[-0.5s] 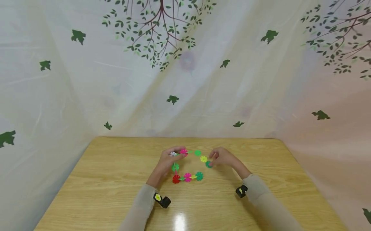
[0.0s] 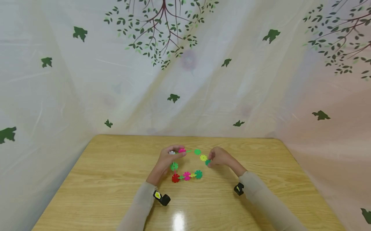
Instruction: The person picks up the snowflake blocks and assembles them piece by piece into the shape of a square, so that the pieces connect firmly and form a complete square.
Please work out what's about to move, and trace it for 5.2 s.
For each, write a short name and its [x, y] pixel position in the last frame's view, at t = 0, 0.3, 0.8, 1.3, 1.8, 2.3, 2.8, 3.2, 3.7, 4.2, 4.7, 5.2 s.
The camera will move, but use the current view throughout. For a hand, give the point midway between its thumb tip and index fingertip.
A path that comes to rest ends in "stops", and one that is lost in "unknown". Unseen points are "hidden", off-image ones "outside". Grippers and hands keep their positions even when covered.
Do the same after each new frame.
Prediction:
dark green snowflake block: [208, 162] [209, 162] [200, 149] [192, 146] [190, 147] [190, 148] [190, 148] [192, 149] [190, 151] [189, 150] stops
right hand: [210, 163] [211, 162] [200, 147] [192, 145] [191, 145] [191, 146] [191, 145] [193, 146] [191, 149] [191, 148] [202, 152] [204, 158]

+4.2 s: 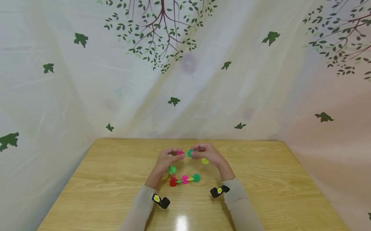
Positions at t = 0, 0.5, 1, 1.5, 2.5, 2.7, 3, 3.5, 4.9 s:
multicolored snowflake block assembly: [172, 170] [172, 169] [172, 169] [173, 168] [185, 176] [191, 180] [193, 183] [195, 183] [197, 185]
dark green snowflake block: [190, 153] [190, 152] [190, 151] [187, 146] [187, 151] [186, 155] [186, 158] [185, 156] [185, 159]
yellow snowflake block: [205, 161] [205, 161] [204, 160] [202, 158] [188, 145] [186, 150] [185, 152] [191, 154] [191, 158]
right hand: [192, 151] [204, 155] [205, 161] [203, 158] [189, 146] [187, 149] [186, 152] [192, 154] [192, 160]

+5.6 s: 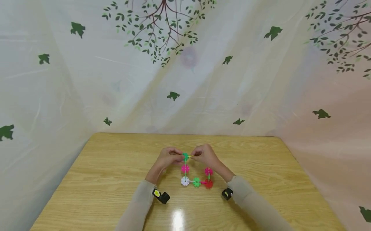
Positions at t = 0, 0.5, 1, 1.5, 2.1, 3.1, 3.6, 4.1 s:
dark green snowflake block: [185, 158] [183, 156] [181, 156] stops
light green snowflake block: [197, 151] [197, 151] [197, 151] [196, 149] [195, 148] [191, 153] stops
right hand: [192, 157] [189, 156] [198, 145] [197, 149] [195, 147] [193, 151] stops

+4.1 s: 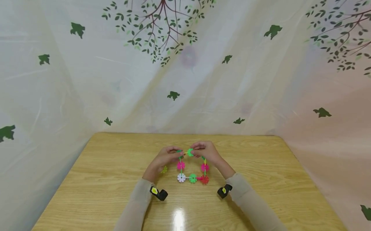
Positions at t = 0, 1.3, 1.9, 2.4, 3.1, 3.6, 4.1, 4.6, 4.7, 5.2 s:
multicolored snowflake block assembly: [193, 178] [196, 176] [192, 172] [188, 166] [187, 161] stops
dark green snowflake block: [180, 153] [180, 152] [175, 157] [171, 152] stops
yellow snowflake block: [185, 153] [186, 152] [179, 150] [175, 146] stops
light green snowflake block: [190, 153] [189, 151] [183, 148] [179, 144] stops
yellow snowflake block: [165, 169] [165, 169] [165, 169] [165, 169] [165, 169] [165, 169] [164, 171] [166, 176] [167, 176] [168, 182]
left hand: [183, 152] [185, 152] [178, 150] [173, 145] [171, 145] stops
right hand: [192, 150] [190, 148] [187, 147] [181, 155] [165, 168] [162, 171] [163, 175] [165, 179] [165, 179] [168, 184]

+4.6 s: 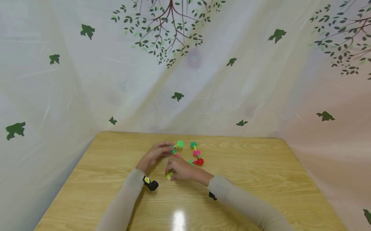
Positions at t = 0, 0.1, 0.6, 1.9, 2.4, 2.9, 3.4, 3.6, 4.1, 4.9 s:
multicolored snowflake block assembly: [190, 162] [190, 163] [191, 164] [190, 165] [190, 166] [189, 169] [189, 170] [189, 170] stops
yellow snowflake block: [169, 175] [170, 176] [171, 181] [191, 159] [194, 147] [195, 144] [195, 145] [194, 145] [194, 146] [192, 147]
left hand: [174, 147] [174, 147] [174, 147] [178, 144] [182, 143] [185, 145] stops
right hand: [168, 178] [168, 179] [171, 183] [191, 158] [195, 147] [196, 144] [195, 146] [194, 146] stops

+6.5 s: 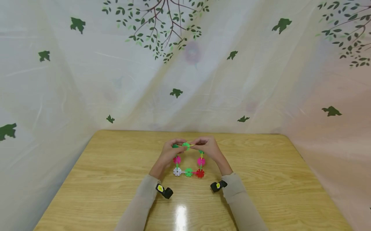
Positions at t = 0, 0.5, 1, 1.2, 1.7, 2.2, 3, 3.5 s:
multicolored snowflake block assembly: [189, 173] [187, 168] [185, 167] [184, 167] [184, 166] [183, 166] [184, 166] hidden
right hand: [191, 146] [197, 138] [198, 141] [196, 142] [196, 141] stops

